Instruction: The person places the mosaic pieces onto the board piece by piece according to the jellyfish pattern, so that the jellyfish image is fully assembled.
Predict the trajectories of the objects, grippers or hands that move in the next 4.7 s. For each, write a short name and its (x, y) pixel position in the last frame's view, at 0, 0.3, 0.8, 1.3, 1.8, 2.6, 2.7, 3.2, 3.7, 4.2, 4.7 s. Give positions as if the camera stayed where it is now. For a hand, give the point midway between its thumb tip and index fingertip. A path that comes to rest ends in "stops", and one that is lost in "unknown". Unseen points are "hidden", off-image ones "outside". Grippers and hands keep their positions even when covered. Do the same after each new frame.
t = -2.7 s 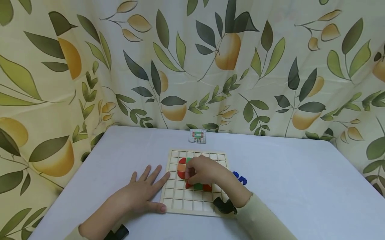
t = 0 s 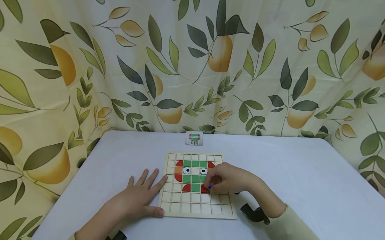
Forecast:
blue semicircle mosaic piece: (209, 188) (209, 190) (210, 192) (211, 194) (208, 194) (203, 194) (203, 195) (207, 198) stops
right hand: (216, 188) (215, 192) (214, 193) (216, 193) (213, 194) (212, 193) (212, 193) (231, 180) (241, 182) (238, 181) (237, 181)

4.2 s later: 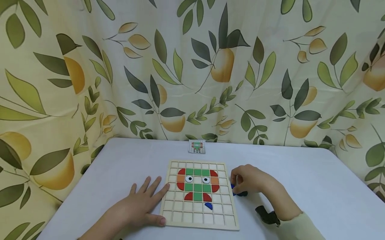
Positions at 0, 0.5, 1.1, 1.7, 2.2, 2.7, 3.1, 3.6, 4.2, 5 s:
blue semicircle mosaic piece: (233, 187) (233, 187) (229, 179) (219, 182) (214, 193) (208, 204) (208, 210) (206, 210) (205, 211) (205, 213)
right hand: (240, 189) (240, 189) (234, 181) (222, 185) (218, 193) (214, 204) (214, 210) (214, 209) (211, 210) (212, 213)

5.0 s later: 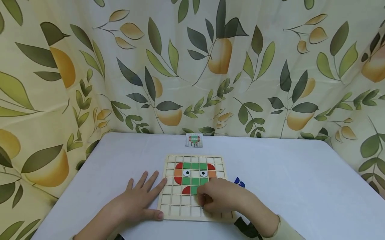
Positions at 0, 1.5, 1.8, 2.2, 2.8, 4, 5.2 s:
blue semicircle mosaic piece: hidden hidden hidden hidden (234, 180) (194, 192) hidden
right hand: (210, 207) (218, 192) (228, 180) (240, 179) (241, 181) (199, 192) (195, 201)

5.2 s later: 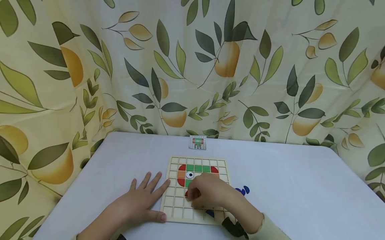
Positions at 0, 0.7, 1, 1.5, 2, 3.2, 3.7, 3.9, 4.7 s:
blue semicircle mosaic piece: hidden (235, 188) (235, 188) (234, 187) (233, 182) (196, 206) (194, 215) stops
right hand: (198, 203) (224, 175) (240, 183) (240, 182) (242, 182) (203, 207) (201, 212) (202, 213) (200, 210)

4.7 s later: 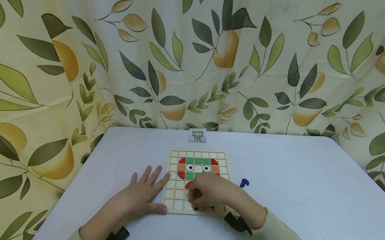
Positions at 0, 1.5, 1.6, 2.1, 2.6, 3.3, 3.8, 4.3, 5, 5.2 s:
blue semicircle mosaic piece: (245, 181) (233, 171) (232, 171) (227, 168) (206, 171) (187, 195) stops
right hand: (200, 203) (240, 173) (240, 172) (232, 165) (213, 172) (193, 191) (192, 192) (210, 173) (245, 176) (246, 177)

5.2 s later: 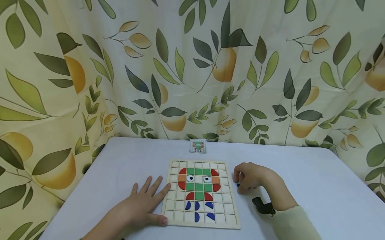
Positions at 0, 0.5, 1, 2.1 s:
blue semicircle mosaic piece: (238, 185) (236, 180) (220, 175) hidden
right hand: (245, 186) (242, 183) (225, 175) unknown

